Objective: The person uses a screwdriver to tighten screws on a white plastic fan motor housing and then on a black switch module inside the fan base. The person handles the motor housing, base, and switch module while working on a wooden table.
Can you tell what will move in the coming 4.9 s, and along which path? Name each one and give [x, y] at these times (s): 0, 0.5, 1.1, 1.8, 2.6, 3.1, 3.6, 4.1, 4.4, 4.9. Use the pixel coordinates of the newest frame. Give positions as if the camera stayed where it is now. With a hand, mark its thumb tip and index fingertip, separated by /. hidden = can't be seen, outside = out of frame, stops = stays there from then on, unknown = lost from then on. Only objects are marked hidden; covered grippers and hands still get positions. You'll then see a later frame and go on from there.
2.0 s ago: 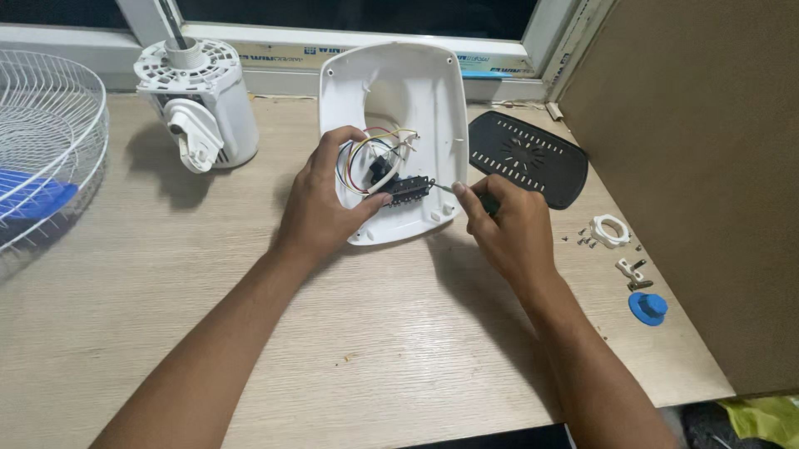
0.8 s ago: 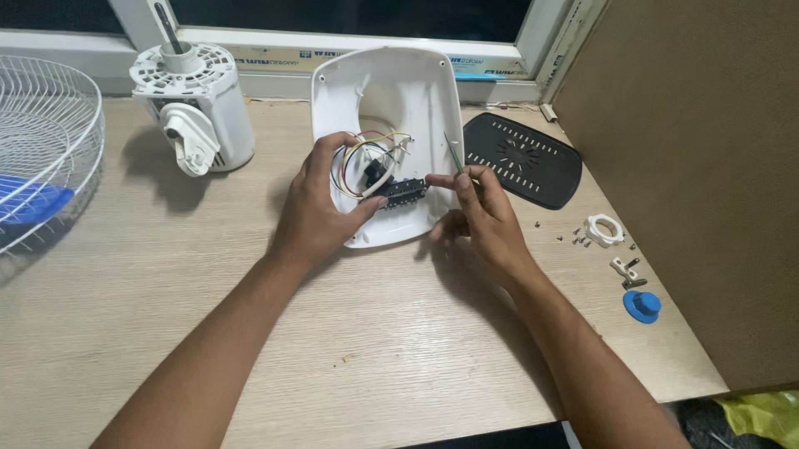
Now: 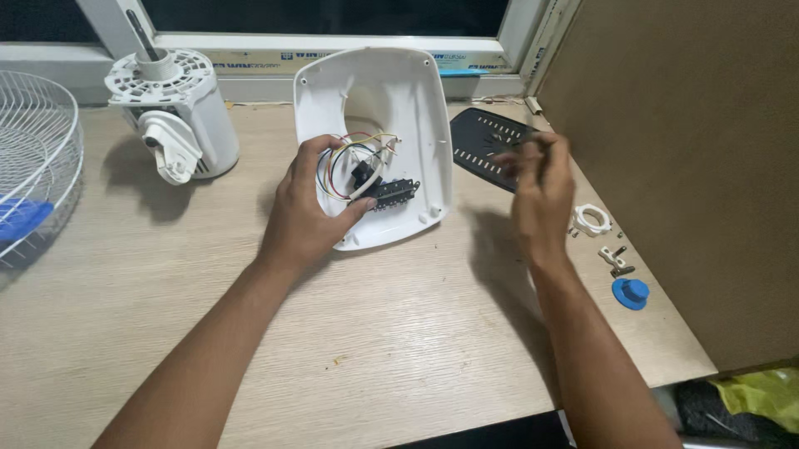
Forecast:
white plastic fan base: [373, 146] [371, 147] [370, 146] [380, 145] [385, 139] [387, 141] [387, 141] [381, 144] [373, 148] [355, 149]
green-handled screwdriver: [534, 152] [618, 161] [563, 207] [541, 159] [427, 194] [426, 194] [456, 173] [481, 162] [467, 172] [449, 179]
left hand: [372, 207]/[339, 145] [372, 205]/[338, 143] [371, 205]/[337, 148] [357, 218]/[346, 150] [363, 208]/[366, 184] [361, 207]/[362, 198] [362, 189]/[340, 175] [353, 175]/[330, 179] [353, 176]/[337, 175] [342, 155]/[319, 160]
right hand: [532, 142]/[523, 142] [604, 172]/[610, 162] [549, 228]/[551, 221] [523, 156]/[531, 146] [410, 190]/[401, 173] [402, 188]/[398, 179] [435, 163]/[430, 159] [465, 153]/[459, 154] [446, 160]/[445, 157] [428, 170]/[423, 167]

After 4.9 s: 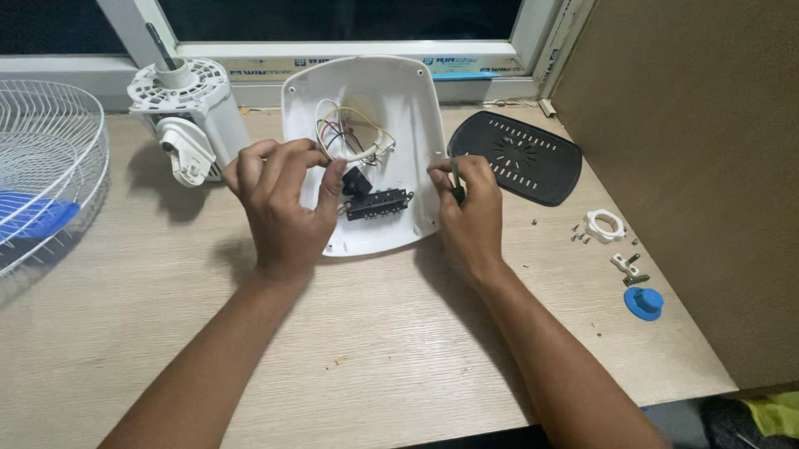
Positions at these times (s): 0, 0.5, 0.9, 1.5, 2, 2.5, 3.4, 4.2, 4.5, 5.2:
white plastic fan base: [363, 155] [336, 155] [326, 153] [321, 159] [334, 159] [326, 162] [322, 155] [342, 159] [357, 162] [358, 159]
green-handled screwdriver: [457, 185] [433, 190] [417, 194] [414, 196] [422, 202] [410, 197] [396, 208] [424, 186] [445, 184] [400, 216]
small black capacitor with wires: [356, 182] [356, 182] [356, 182] [356, 182] [356, 182] [356, 182] [356, 182] [356, 182] [356, 182] [370, 196]
left hand: [348, 161]/[327, 165] [315, 146]/[294, 149] [283, 133]/[247, 108] [278, 136]/[226, 102] [319, 178]/[287, 165] [317, 158]/[303, 158] [326, 160]/[324, 147] [278, 141]/[253, 118] [324, 177]/[278, 124] [344, 182]/[314, 158]
right hand: [435, 176]/[431, 173] [411, 186]/[407, 180] [404, 200]/[397, 189] [402, 202]/[394, 191] [402, 202]/[396, 194] [393, 205]/[390, 185] [386, 207]/[385, 193] [404, 188]/[407, 178] [422, 172]/[428, 166] [377, 224]/[370, 215]

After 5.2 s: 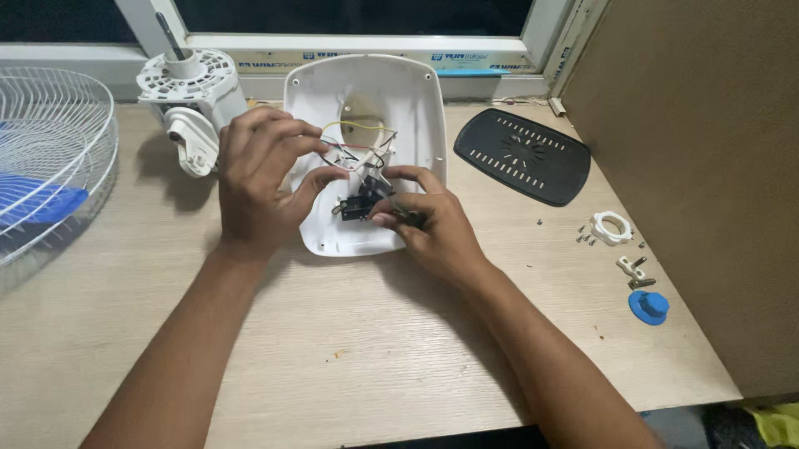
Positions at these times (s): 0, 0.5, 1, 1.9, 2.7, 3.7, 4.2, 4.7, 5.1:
white plastic fan base: [365, 153] [379, 154] [372, 155] [366, 161] [388, 159] [364, 172] [375, 169] [390, 166] [389, 165]
green-handled screwdriver: [404, 212] [401, 210] [397, 210] [407, 194] [411, 186] [416, 190] [422, 186] stops
small black capacitor with wires: [375, 190] [384, 191] [386, 191] [392, 182] [381, 177] [357, 190] [368, 185] stops
left hand: [349, 176]/[320, 152] [356, 176]/[345, 141] [361, 168]/[352, 125] [350, 133]/[361, 80] [356, 155]/[313, 67] [367, 209]/[263, 135] [375, 217]/[328, 84] [358, 179]/[310, 93] [356, 171]/[305, 105]
right hand: [381, 220]/[375, 210] [384, 220]/[373, 213] [383, 222]/[372, 217] [383, 203]/[379, 201] [382, 193]/[380, 185] [385, 197]/[382, 196] [390, 192]/[386, 194] [392, 187]/[387, 189] [388, 187]/[385, 183]

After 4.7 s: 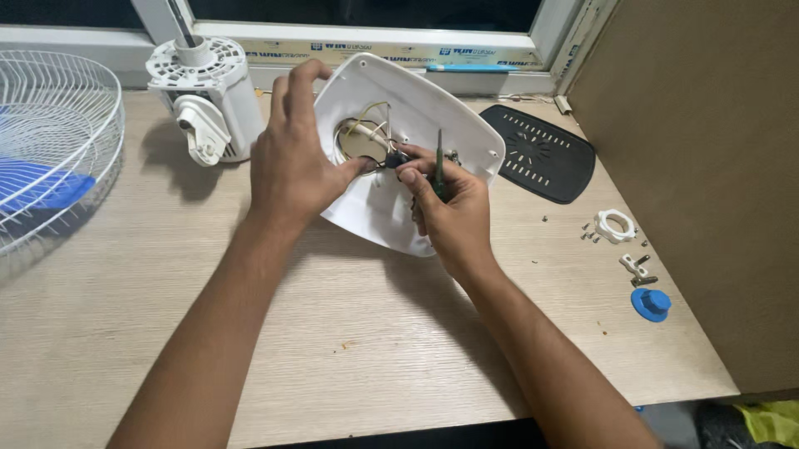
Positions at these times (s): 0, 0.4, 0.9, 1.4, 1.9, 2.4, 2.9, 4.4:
white plastic fan base: [402, 152] [402, 151] [396, 152] [391, 154] [390, 154] [394, 152] [397, 154] [383, 149]
green-handled screwdriver: [439, 175] [435, 177] [426, 182] [420, 185] [449, 172] [436, 184] [440, 179] [444, 176]
small black capacitor with wires: [396, 158] [395, 161] [390, 164] [384, 174] [390, 175] [390, 173] [392, 169] [358, 151]
left hand: [368, 164]/[324, 74] [367, 156]/[319, 86] [386, 172]/[316, 93] [383, 168]/[313, 96] [378, 167]/[312, 97] [378, 165]/[311, 86] [381, 184]/[379, 153] [366, 165]/[348, 148]
right hand: [404, 173]/[399, 176] [400, 174]/[396, 170] [392, 180]/[388, 186] [397, 190]/[398, 183] [422, 171]/[421, 170] [409, 186]/[406, 183] [408, 175]/[402, 182] [413, 169]/[399, 176]

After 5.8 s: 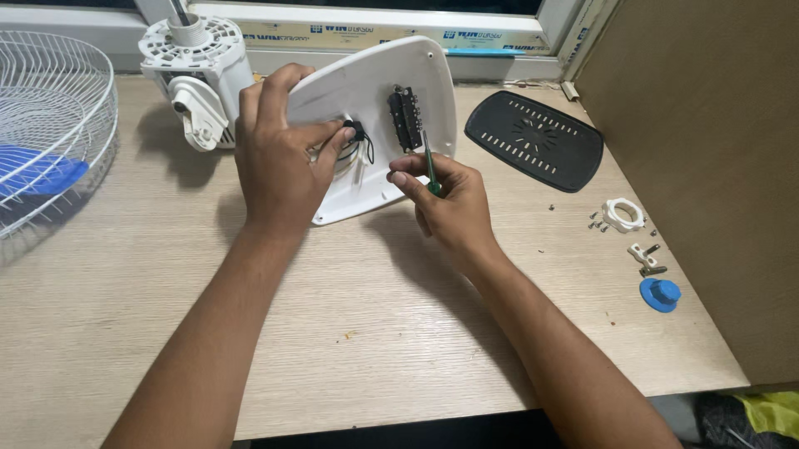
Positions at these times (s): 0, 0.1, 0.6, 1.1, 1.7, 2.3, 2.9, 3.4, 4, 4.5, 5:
white plastic fan base: [371, 131] [370, 129] [367, 126] [363, 127] [367, 125] [366, 126] [362, 124] [364, 125] [365, 125] [364, 123] [360, 119]
green-handled screwdriver: [431, 173] [430, 172] [384, 128] [383, 123] [389, 127] [379, 125] [379, 123] [374, 121] [383, 124] stops
left hand: [353, 137]/[343, 123] [352, 137]/[342, 123] [346, 133]/[337, 119] [339, 129]/[335, 119] [342, 133]/[335, 120] [354, 147]/[337, 121] [328, 139]/[338, 122] [346, 145]/[330, 126] [346, 142]/[324, 122] [345, 133]/[325, 125] [343, 131]/[336, 113]
right hand: [394, 177]/[392, 170] [394, 177]/[392, 169] [355, 131]/[352, 122] [349, 124]/[348, 117] [352, 122]/[357, 117] [351, 123]/[356, 120] [354, 123]/[357, 118] [356, 125]/[360, 125] [359, 121]/[362, 119] [354, 118]/[354, 119] [348, 116]/[350, 115]

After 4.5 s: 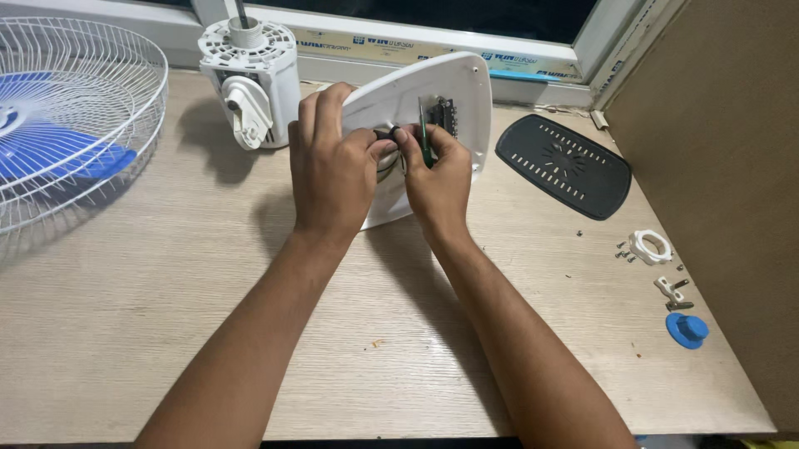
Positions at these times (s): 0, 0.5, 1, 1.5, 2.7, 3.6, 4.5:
green-handled screwdriver: [424, 140] [423, 141] [441, 135] [439, 148] [424, 146] [427, 148] [431, 152]
left hand: [390, 146]/[372, 137] [390, 144]/[385, 127] stops
right hand: [400, 132]/[398, 133] [395, 130]/[395, 130] [421, 124]/[415, 117] [423, 154]/[429, 134] [417, 154]/[425, 140] [415, 148]/[427, 144] [415, 150]/[428, 146]

